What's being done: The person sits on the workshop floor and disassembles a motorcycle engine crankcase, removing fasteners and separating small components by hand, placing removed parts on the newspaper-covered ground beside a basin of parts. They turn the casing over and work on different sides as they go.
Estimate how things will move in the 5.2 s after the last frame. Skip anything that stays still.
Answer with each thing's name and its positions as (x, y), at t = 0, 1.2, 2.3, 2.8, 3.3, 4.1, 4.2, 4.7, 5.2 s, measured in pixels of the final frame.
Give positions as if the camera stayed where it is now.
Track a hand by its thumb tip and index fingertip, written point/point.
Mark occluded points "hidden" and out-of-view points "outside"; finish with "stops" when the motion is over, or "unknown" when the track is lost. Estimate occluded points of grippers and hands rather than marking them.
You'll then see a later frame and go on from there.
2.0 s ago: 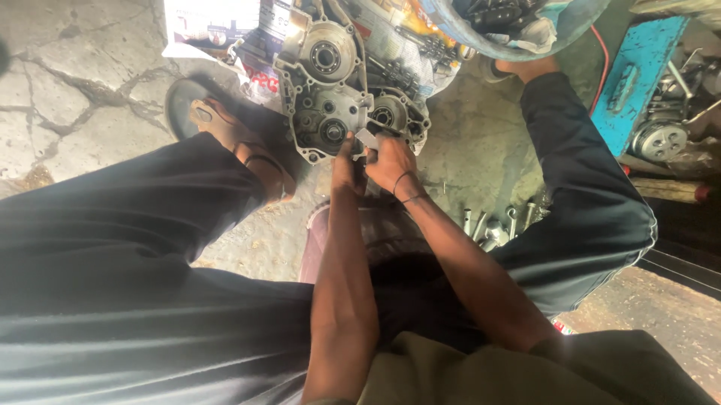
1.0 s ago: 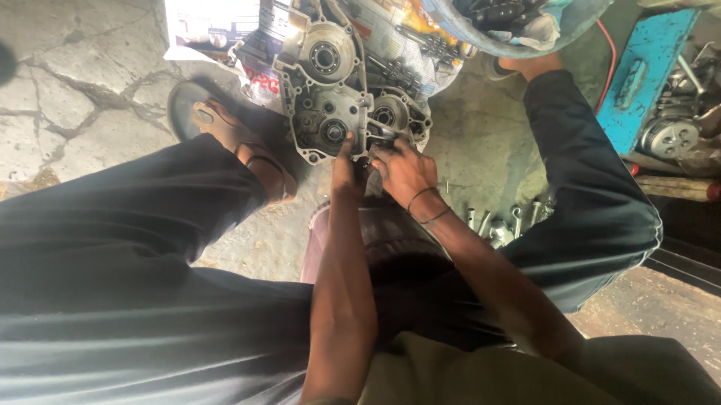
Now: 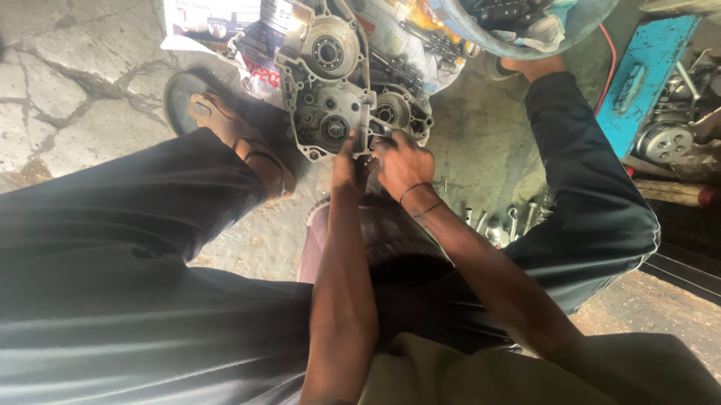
silver engine crankcase half: (342, 97) (345, 94) (344, 93) (338, 93) (339, 91) (338, 89) (340, 92) (337, 92) (330, 88)
left hand: (353, 133)/(357, 130) (340, 127)/(365, 128) (345, 126)/(368, 138) (340, 126)/(370, 134) (340, 125)/(369, 133) (343, 124)/(367, 135) (343, 126)/(367, 131) (342, 127)/(366, 134) (335, 124)/(361, 122)
right hand: (380, 167)/(378, 149) (371, 164)/(371, 145) (370, 160)/(372, 146) (368, 157)/(371, 145) (369, 155)/(372, 146) (367, 152)/(372, 140) (364, 157)/(371, 136) (365, 143)/(365, 126) (415, 127)/(409, 107)

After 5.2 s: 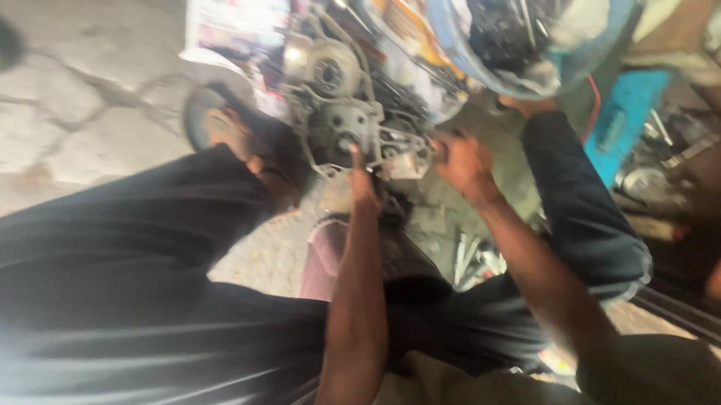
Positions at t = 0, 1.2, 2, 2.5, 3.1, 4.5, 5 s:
silver engine crankcase half: (348, 115) (344, 120) (352, 125) (342, 119) (349, 110) (367, 112) (360, 107)
small flat metal scraper blade: hidden (441, 192) (418, 165) (404, 164) (426, 165) hidden hidden
left hand: (351, 149)/(374, 148) (362, 153)/(365, 151) (362, 159)/(368, 158) (360, 154)/(365, 153) (365, 154)/(375, 153) (364, 144)/(309, 144) (353, 150)/(312, 139)
right hand: (427, 158)/(423, 139) (451, 201)/(447, 197) (403, 179)/(402, 171) (407, 179)/(396, 166) (429, 176)/(427, 160) (389, 135)/(390, 116) (385, 129)/(388, 119)

